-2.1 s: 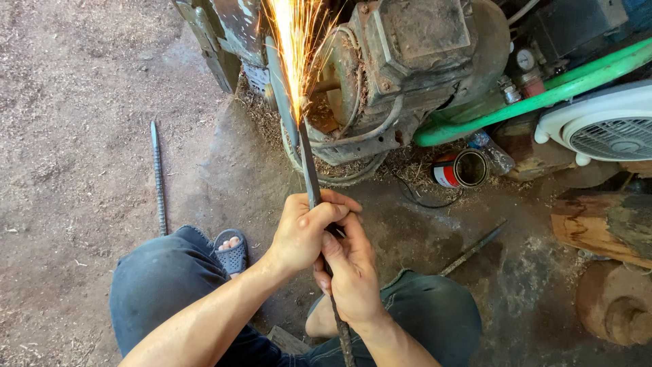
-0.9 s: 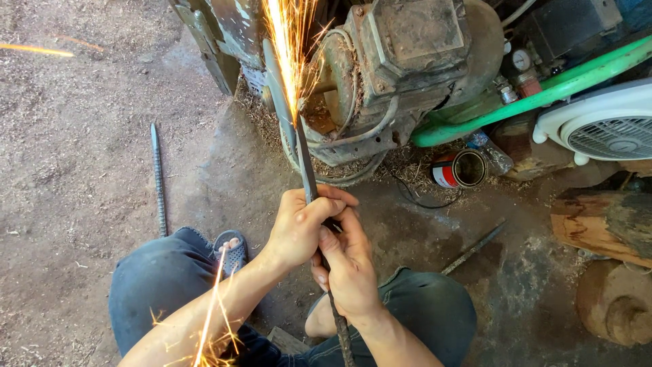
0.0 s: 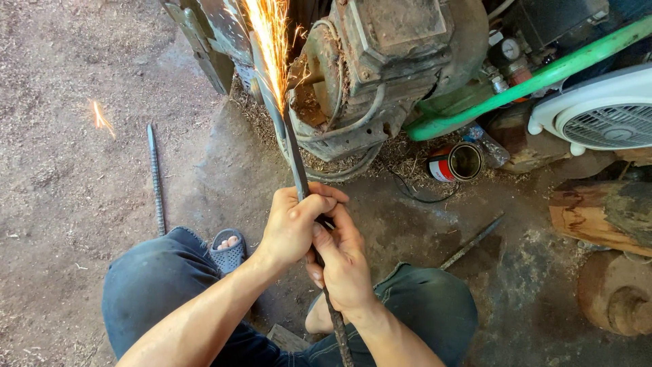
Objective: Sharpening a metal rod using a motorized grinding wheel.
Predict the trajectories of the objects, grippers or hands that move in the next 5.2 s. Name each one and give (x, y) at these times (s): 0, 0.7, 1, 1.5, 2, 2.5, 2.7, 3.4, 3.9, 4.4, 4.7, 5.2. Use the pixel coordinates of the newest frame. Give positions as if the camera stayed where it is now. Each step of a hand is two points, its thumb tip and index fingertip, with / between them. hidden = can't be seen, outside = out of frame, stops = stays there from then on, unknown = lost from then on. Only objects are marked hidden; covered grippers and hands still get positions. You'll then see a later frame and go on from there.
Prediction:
dark metal rod with a flattened tip: (303, 193) (301, 189) (302, 188) (327, 222) (347, 263) (333, 257) (323, 234) (314, 214) (312, 215) (311, 213) (310, 209) (308, 200)
left hand: (323, 199)/(340, 200) (322, 197)/(340, 195) (323, 195)/(341, 195) (358, 222)/(360, 224) (361, 274)/(377, 261) (344, 266)/(371, 256) (354, 230)/(365, 240) (340, 212)/(357, 223) (338, 211)/(353, 223) (335, 212)/(353, 221) (334, 209)/(351, 218) (331, 202)/(348, 210)
right hand: (315, 222)/(307, 209) (313, 218)/(306, 207) (313, 216)/(305, 206) (346, 252)/(328, 244) (366, 292)/(349, 273) (349, 290)/(335, 266) (333, 264)/(331, 239) (324, 244)/(319, 226) (323, 244)/(316, 227) (323, 242)/(317, 226) (323, 237)/(317, 217) (320, 228)/(314, 208)

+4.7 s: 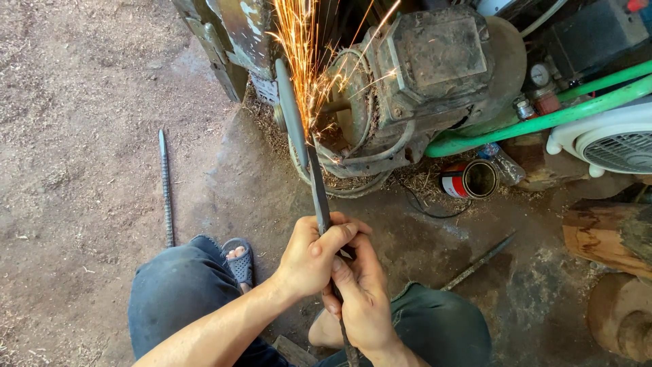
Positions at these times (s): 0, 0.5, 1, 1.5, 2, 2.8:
dark metal rod with a flattened tip: (323, 224) (321, 215) (320, 204) (321, 198) (321, 202) (324, 205)
left hand: (348, 225)/(364, 234) (345, 218)/(361, 225) (344, 210)/(360, 215) (342, 203)/(360, 209) (342, 210)/(366, 212) (341, 214)/(363, 216)
right hand: (336, 254)/(329, 233) (333, 245)/(327, 223) (330, 236)/(326, 215) (330, 228)/(324, 212) (332, 233)/(328, 206) (334, 238)/(330, 218)

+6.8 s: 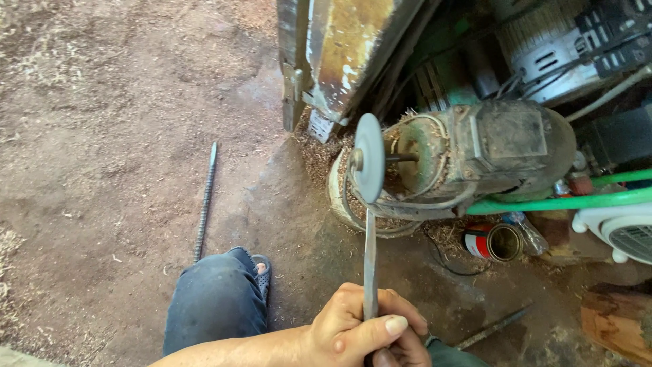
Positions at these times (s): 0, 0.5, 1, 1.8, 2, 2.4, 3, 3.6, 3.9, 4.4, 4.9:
dark metal rod with a flattened tip: (371, 308) (374, 233) (364, 231) (357, 236) (358, 236) (357, 239) (355, 241) (356, 238) (367, 262) (377, 283) (357, 250)
left hand: (396, 318)/(416, 330) (388, 240)/(411, 257) (376, 239)/(397, 252) (369, 247)/(389, 259) (369, 248)/(389, 259) (369, 250)/(389, 261) (367, 253)/(388, 264) (368, 250)/(388, 261) (395, 273)/(400, 285) (411, 291)/(407, 305) (380, 254)/(387, 271)

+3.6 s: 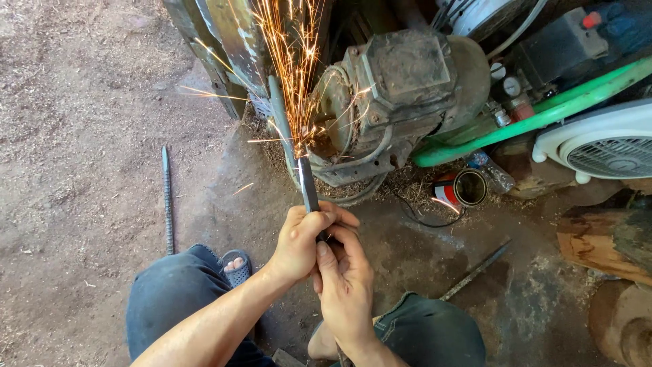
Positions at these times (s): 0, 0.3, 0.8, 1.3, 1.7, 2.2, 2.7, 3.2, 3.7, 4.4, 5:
dark metal rod with a flattened tip: (313, 206) (328, 227) (341, 246) (318, 217) (317, 220) (317, 221) (315, 216) (315, 208) (315, 207) (313, 212) (310, 207)
left hand: (326, 215)/(350, 223) (352, 232)/(363, 243) (366, 245)/(370, 261) (339, 217)/(351, 233) (333, 224)/(349, 234) (333, 226)/(349, 237) (330, 224)/(350, 229) (329, 217)/(350, 221) (328, 216)/(349, 221) (328, 222)/(346, 227) (325, 217)/(344, 222)
right hand: (322, 244)/(318, 228) (341, 265)/(338, 242) (361, 278)/(351, 243) (334, 249)/(324, 235) (329, 251)/(320, 239) (330, 254)/(321, 240) (327, 250)/(318, 236) (326, 241)/(317, 232) (325, 241)/(318, 233) (324, 246)/(317, 234) (321, 241)/(314, 232)

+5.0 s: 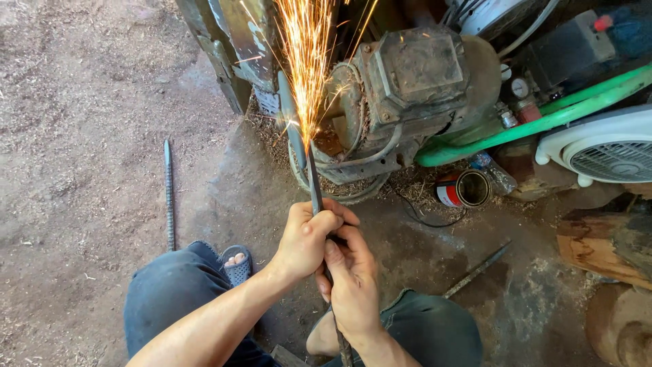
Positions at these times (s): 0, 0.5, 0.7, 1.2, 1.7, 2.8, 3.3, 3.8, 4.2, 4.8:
dark metal rod with a flattened tip: (317, 206) (355, 235) (362, 242) (349, 232) (333, 221) (326, 217) (325, 213) (324, 207) (324, 209) (323, 214)
left hand: (332, 217)/(351, 222) (381, 241)/(391, 238) (385, 250)/(393, 244) (379, 232)/(382, 244) (357, 223)/(372, 236) (342, 232)/(365, 235) (343, 228)/(364, 229) (342, 223)/(363, 225) (341, 225)/(363, 226) (340, 230)/(362, 231)
right hand: (328, 241)/(320, 231) (373, 269)/(357, 248) (383, 275)/(362, 255) (367, 265)/(354, 243) (347, 255)/(337, 244) (337, 253)/(328, 243) (335, 248)/(327, 238) (334, 243)/(327, 234) (333, 244)/(326, 236) (332, 249)/(327, 237)

